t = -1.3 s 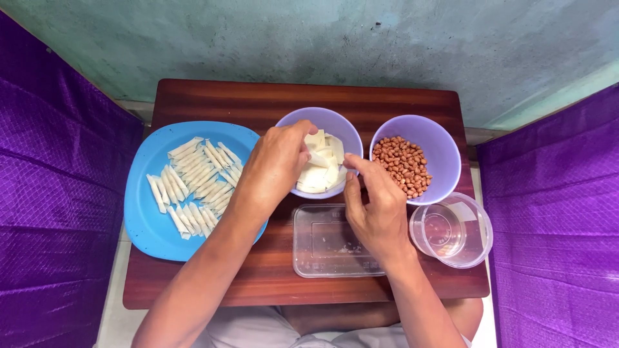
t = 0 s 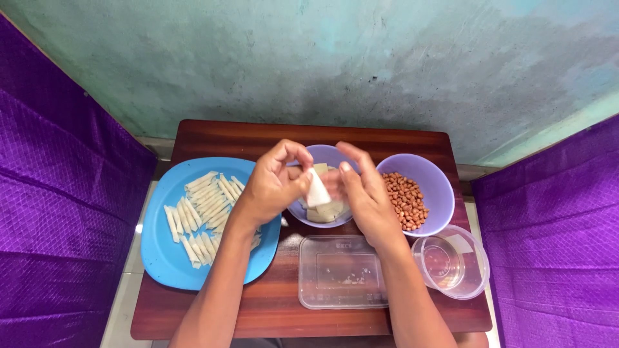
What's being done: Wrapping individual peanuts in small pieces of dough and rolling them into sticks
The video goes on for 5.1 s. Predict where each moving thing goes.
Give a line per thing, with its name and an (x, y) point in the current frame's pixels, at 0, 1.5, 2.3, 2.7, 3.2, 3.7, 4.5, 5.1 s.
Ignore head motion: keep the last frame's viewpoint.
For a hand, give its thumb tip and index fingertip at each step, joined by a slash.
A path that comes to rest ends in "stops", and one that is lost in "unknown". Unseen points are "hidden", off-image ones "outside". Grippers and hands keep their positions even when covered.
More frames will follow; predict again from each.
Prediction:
small square dough wrapper: (317, 189) (337, 169) (337, 180) (357, 237) (351, 277) (353, 274) (361, 274) (361, 274)
left hand: (311, 176)/(310, 160) (328, 172)/(329, 146) (330, 179)/(332, 151) (341, 249)/(353, 215) (340, 290)/(345, 265) (345, 282)/(347, 271) (382, 257)/(387, 243) (386, 232)/(391, 212)
right hand: (349, 166)/(338, 144) (351, 175)/(362, 147) (359, 174)/(369, 148) (363, 247)/(385, 200) (385, 289)/(375, 252) (367, 287)/(366, 261) (454, 232)/(441, 225) (393, 214)/(390, 185)

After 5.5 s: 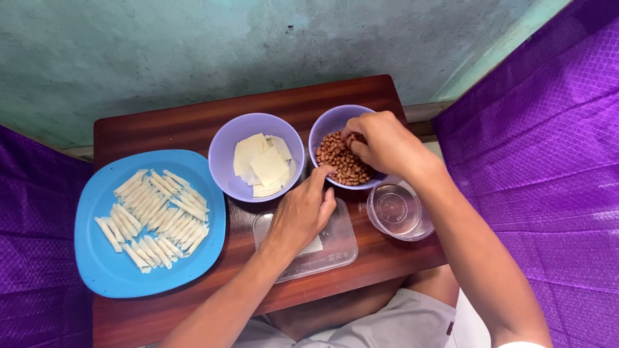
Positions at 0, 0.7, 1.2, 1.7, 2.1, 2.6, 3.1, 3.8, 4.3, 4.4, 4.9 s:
left hand: (328, 192)/(332, 172) (321, 179)/(327, 173) (321, 179)/(326, 173) (322, 180)/(326, 173) (322, 180)/(326, 173) (323, 182)/(325, 175) (321, 184)/(325, 177) (313, 232)/(318, 222) (294, 268)/(294, 251) (304, 269)/(301, 253) (311, 268)/(311, 260)
right hand: (354, 147)/(347, 141) (349, 151)/(340, 139) (374, 144)/(365, 143) (362, 148)/(358, 141) (361, 156)/(358, 149) (340, 174)/(335, 158) (357, 139)/(365, 153) (336, 252)/(329, 249) (319, 252)/(313, 250) (327, 247)/(320, 244) (326, 251)/(321, 251)

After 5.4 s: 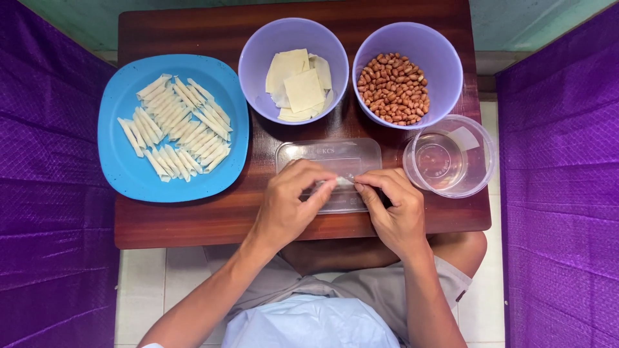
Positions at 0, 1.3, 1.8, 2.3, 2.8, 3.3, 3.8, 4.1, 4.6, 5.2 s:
small square dough wrapper: (339, 181) (329, 173) (329, 172) (337, 175) (328, 183) (333, 174) (334, 167) stops
left hand: (335, 185)/(337, 181) (314, 186)/(320, 183) (324, 192)/(320, 188) (327, 174)/(324, 176) (335, 202)/(336, 172) (326, 187)/(331, 179) (327, 194)/(330, 188) stops
right hand: (359, 183)/(354, 180) (363, 181)/(358, 180) (363, 181)/(358, 179) (364, 181)/(359, 180) (363, 180)/(360, 179) (359, 183)/(356, 180) (341, 187)/(338, 187) (339, 186)/(334, 184) (335, 189)/(330, 187) (338, 184)/(334, 182)

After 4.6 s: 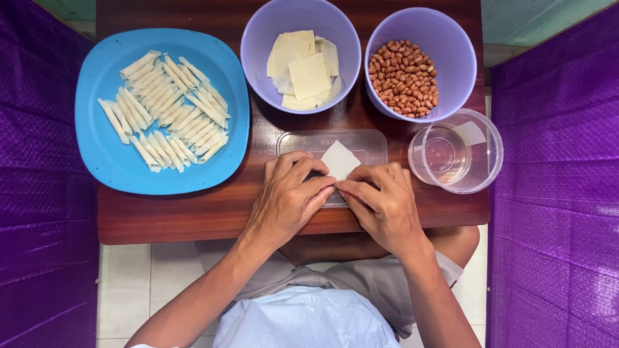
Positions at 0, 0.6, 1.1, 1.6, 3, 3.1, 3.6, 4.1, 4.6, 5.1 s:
left hand: (332, 190)/(334, 184) (333, 190)/(335, 183) (336, 189)/(334, 184) (335, 187)/(332, 184) (333, 188)/(333, 181) (333, 188)/(333, 179) (333, 183)/(333, 177) (333, 182)/(333, 176) (333, 181)/(333, 172) (333, 181)/(331, 171)
right hand: (343, 188)/(338, 186) (346, 183)/(342, 181) (343, 182)/(344, 183) (345, 191)/(343, 188) (340, 183)/(343, 178) (341, 181)/(343, 178) (340, 180)/(340, 177) (340, 180)/(340, 178) (340, 178)/(341, 176) (340, 174)/(341, 175)

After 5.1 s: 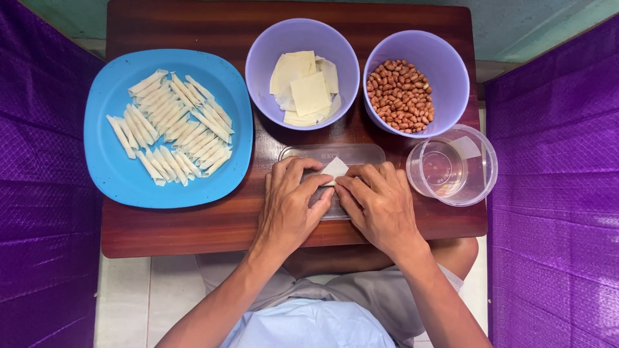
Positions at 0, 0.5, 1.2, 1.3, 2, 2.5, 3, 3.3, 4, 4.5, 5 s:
small square dough wrapper: (335, 171) (335, 171) (334, 173) (331, 181) (333, 180) (339, 173) (346, 189) (359, 203) (415, 194) stops
left hand: (332, 191)/(330, 181) (330, 189)/(330, 176) (331, 190)/(331, 170) (335, 193)/(332, 172) (327, 184)/(329, 171) (335, 195)/(341, 189) (348, 201)/(355, 201) (362, 206)/(362, 210) (422, 199)/(414, 200) stops
right hand: (339, 185)/(340, 185) (338, 183)/(339, 183) (340, 182)/(338, 181) (339, 190)/(339, 190) (337, 188)/(337, 184) (346, 177)/(344, 176) (354, 201)/(349, 194) (394, 210)/(389, 202) (485, 185)/(471, 182) (483, 184)/(458, 184) (480, 182)/(455, 185)

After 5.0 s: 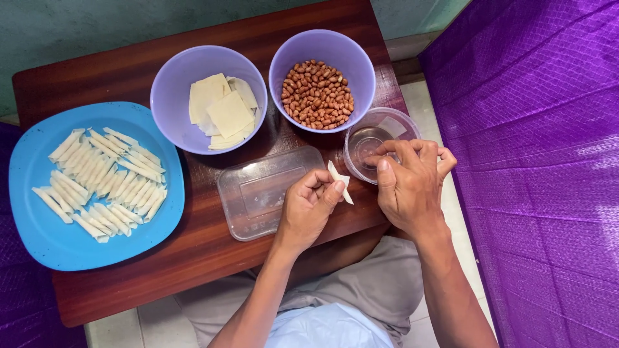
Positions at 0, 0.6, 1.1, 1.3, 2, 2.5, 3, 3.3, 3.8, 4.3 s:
small square dough wrapper: (339, 182) (340, 182) (341, 182) (343, 184) (344, 186) (345, 189) (322, 201) (259, 234) (127, 231) (74, 157)
left hand: (344, 184)/(342, 186) (343, 184)/(341, 187) (343, 185)/(343, 188) (346, 185)/(346, 188) (348, 187)/(347, 190) (351, 194)/(348, 193) (338, 214)/(325, 206) (273, 252)/(251, 241) (56, 257)/(77, 263) outside/(20, 229)
right hand: (381, 158)/(370, 166) (383, 181)/(361, 181) (390, 193)/(380, 194) (373, 192)/(357, 185) (387, 177)/(351, 172) (384, 200)/(364, 172) (347, 218)/(341, 185) (280, 248)/(274, 193) (141, 238)/(120, 191) (99, 164)/(55, 135)

